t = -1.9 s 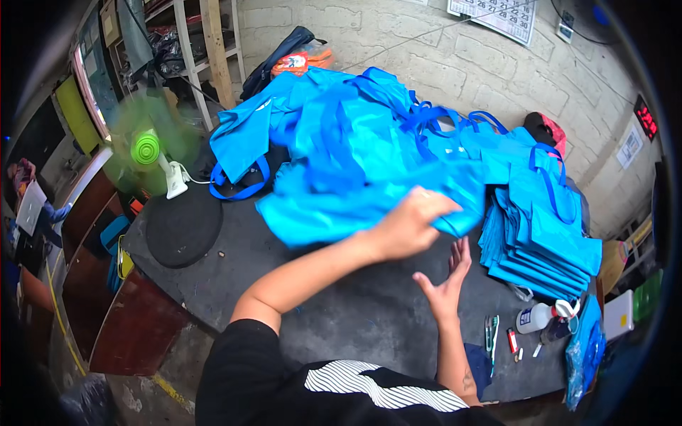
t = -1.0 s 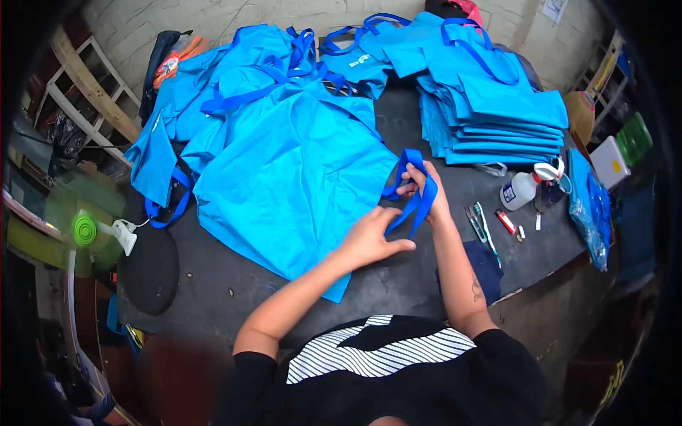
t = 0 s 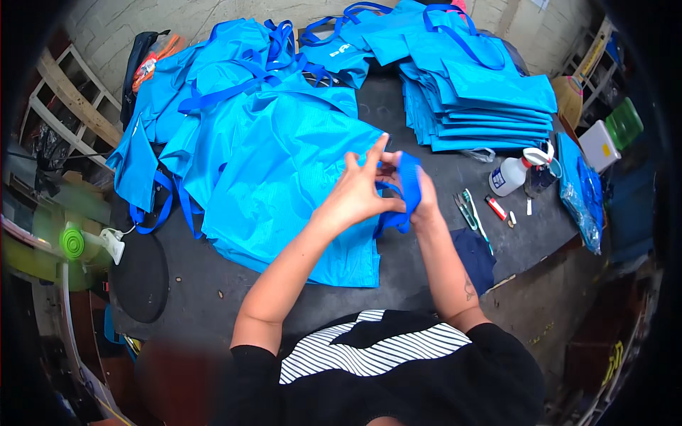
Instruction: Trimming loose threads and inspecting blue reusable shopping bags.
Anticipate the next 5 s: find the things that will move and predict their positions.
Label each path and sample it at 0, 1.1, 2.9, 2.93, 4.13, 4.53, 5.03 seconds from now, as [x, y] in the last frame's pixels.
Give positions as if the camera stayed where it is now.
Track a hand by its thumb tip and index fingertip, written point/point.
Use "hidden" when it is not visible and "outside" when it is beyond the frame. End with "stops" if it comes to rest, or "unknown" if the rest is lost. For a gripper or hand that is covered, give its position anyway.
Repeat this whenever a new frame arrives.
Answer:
blue tote bag with dark blue handles: [298, 197] [312, 223] [350, 228] [350, 228] [339, 229] stops
green thread snips: [465, 211] [465, 211] [465, 211] [465, 211] [418, 171] stops
left hand: [397, 206]/[385, 139] [205, 173]/[208, 166] [398, 173]/[403, 155] [398, 170]/[400, 151] [400, 154]/[395, 161] [405, 155]/[399, 160] [401, 152]/[394, 157]
right hand: [412, 161]/[381, 154] [502, 199]/[491, 207] [452, 175]/[458, 165] [456, 185]/[462, 176] [413, 178]/[420, 174] stops

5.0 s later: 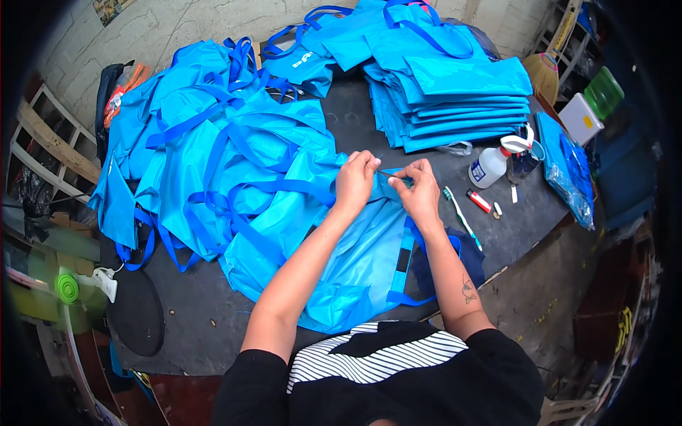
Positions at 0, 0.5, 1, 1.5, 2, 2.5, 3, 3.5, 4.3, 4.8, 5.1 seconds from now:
green thread snips: [396, 178] [428, 179] [417, 178] [414, 200] [422, 204] [458, 214] stops
red lighter: [480, 200] [480, 200] [480, 200] [480, 200] [480, 200] [463, 212] [446, 224] [420, 232] stops
left hand: [376, 159]/[370, 165] [409, 185]/[427, 164] [390, 201]/[395, 192] [396, 198]/[396, 193] [397, 199]/[397, 194] [405, 177]/[414, 183] [415, 190]/[425, 208] [414, 199]/[420, 213] [411, 200]/[418, 213] stops
right hand: [392, 180]/[399, 176] [411, 176]/[423, 163] [411, 182]/[420, 172] [411, 205]/[419, 199] [417, 204]/[425, 200] [465, 201]/[468, 196] [435, 217]/[445, 212] [408, 232]/[419, 223] stops

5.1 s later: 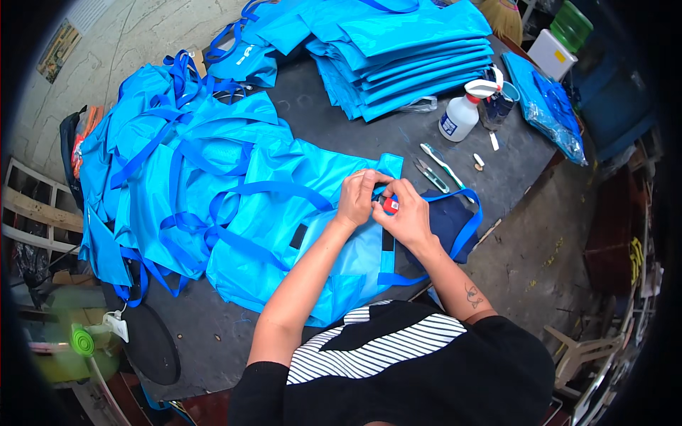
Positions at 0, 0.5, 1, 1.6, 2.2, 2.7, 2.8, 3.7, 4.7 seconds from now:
green thread snips: [432, 176] [432, 176] [432, 176] [432, 176] [432, 176] [432, 176] [432, 176] hidden [385, 165]
red lighter: [391, 204] [388, 202] [388, 205] [388, 204] [388, 200] [389, 199] [406, 183] [455, 160] [455, 160]
left hand: [373, 171]/[388, 182] [369, 170]/[387, 180] [368, 169]/[387, 179] [370, 170]/[388, 179] [366, 167]/[390, 174] [368, 168]/[388, 173] [378, 176]/[384, 168] [343, 158]/[353, 143] [369, 171]/[358, 160]
right hand: [379, 205]/[390, 195] [377, 204]/[388, 195] [376, 206]/[388, 196] [377, 204]/[389, 194] [380, 203]/[390, 193] [378, 196]/[392, 188] [391, 179]/[405, 175] [411, 149]/[407, 142] [375, 168]/[383, 159]

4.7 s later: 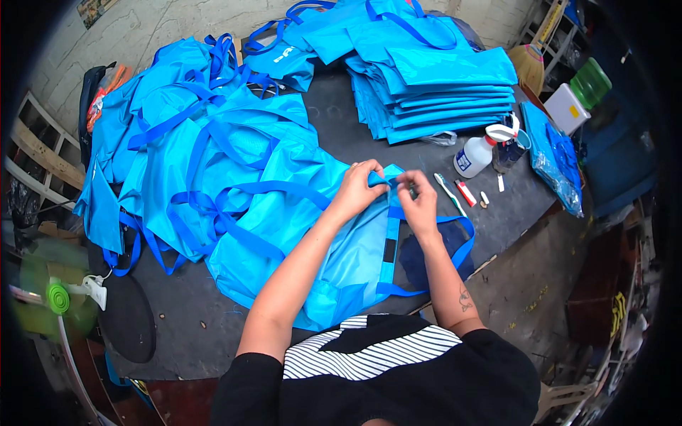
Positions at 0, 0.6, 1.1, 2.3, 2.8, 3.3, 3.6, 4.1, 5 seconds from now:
blue tote bag with dark blue handles: [306, 241] [304, 240] [305, 239] [308, 239] [309, 238] [310, 240] [312, 243] [314, 206] [315, 213]
green thread snips: [405, 186] [389, 180] [417, 178] [424, 196] stops
red lighter: [466, 193] [466, 193] [466, 193] [460, 180] [416, 208] [423, 197] [410, 191] [373, 202] [392, 246]
left hand: [385, 190]/[377, 178] [384, 184]/[375, 174] [382, 185]/[374, 173] [384, 146]/[397, 166] [396, 163]/[399, 178] [385, 165]/[388, 166] [329, 169]/[322, 164] [307, 160]/[303, 113] [303, 179]/[295, 174]
right hand: [392, 188]/[400, 181] [394, 186]/[390, 168] [408, 176]/[419, 159] [447, 182]/[454, 173] [399, 204]/[412, 199] [402, 192]/[421, 187] [393, 194]/[405, 181] [362, 205]/[369, 186] [378, 264]/[379, 242]

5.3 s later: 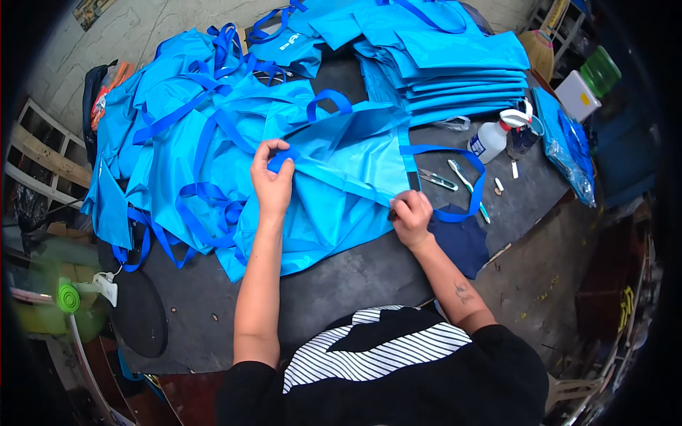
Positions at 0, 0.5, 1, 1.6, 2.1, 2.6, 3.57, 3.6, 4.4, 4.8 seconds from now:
blue tote bag with dark blue handles: [330, 186] [326, 193] [330, 195] [337, 196] [334, 193] [323, 196] [320, 196] [320, 196] [325, 194] [326, 195]
green thread snips: [438, 180] [438, 180] [438, 180] [438, 180] [438, 176] [406, 188] [408, 190] [408, 190] [411, 187] [411, 192]
red lighter: hidden hidden hidden [480, 169] [457, 174] stops
left hand: [289, 162]/[284, 149] [338, 203]/[339, 188] [327, 207]/[322, 196] [381, 207]/[377, 194] [394, 193]/[388, 188] [385, 187]/[380, 183] [389, 193]/[385, 191] [389, 193]/[385, 191] [390, 201]/[386, 198] [390, 200]/[385, 198]
right hand: [395, 210]/[395, 208] [380, 221]/[383, 219] [394, 248]/[387, 238] [475, 169]/[482, 160] [440, 182]/[444, 172] [402, 193]/[403, 179] [406, 193]/[406, 188] [406, 193]/[406, 188] [407, 188]/[402, 190] [402, 193]/[403, 193]

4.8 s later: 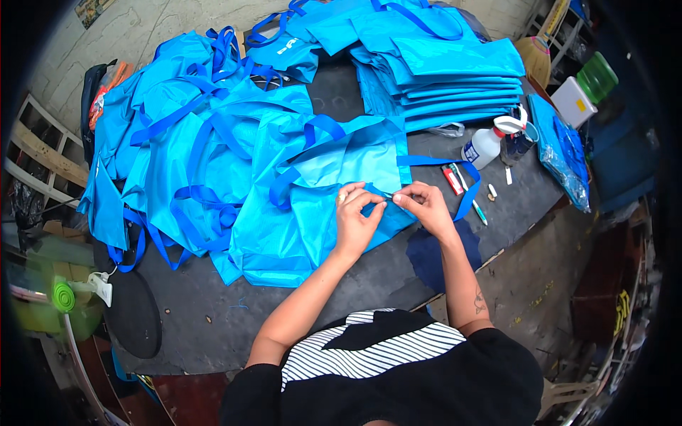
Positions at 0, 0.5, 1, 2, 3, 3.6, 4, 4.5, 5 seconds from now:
green thread snips: [403, 198] [397, 194] [402, 192] [392, 187] [362, 186] [366, 187] [362, 186] [356, 185] [433, 171]
left hand: [383, 206]/[378, 204] [374, 199]/[367, 179] [377, 203]/[359, 191] [364, 202]/[352, 177] [352, 189]/[342, 181] [357, 191]/[345, 184] [347, 184]/[347, 178] [346, 184]/[348, 180] [348, 189]/[350, 187]
right hand: [396, 199]/[396, 198] [393, 200]/[394, 192] [395, 195]/[398, 191] [381, 205]/[386, 184] [366, 191]/[373, 180] [368, 188]/[377, 181] [367, 189]/[377, 180] [362, 189]/[370, 179] [425, 173]/[435, 169]

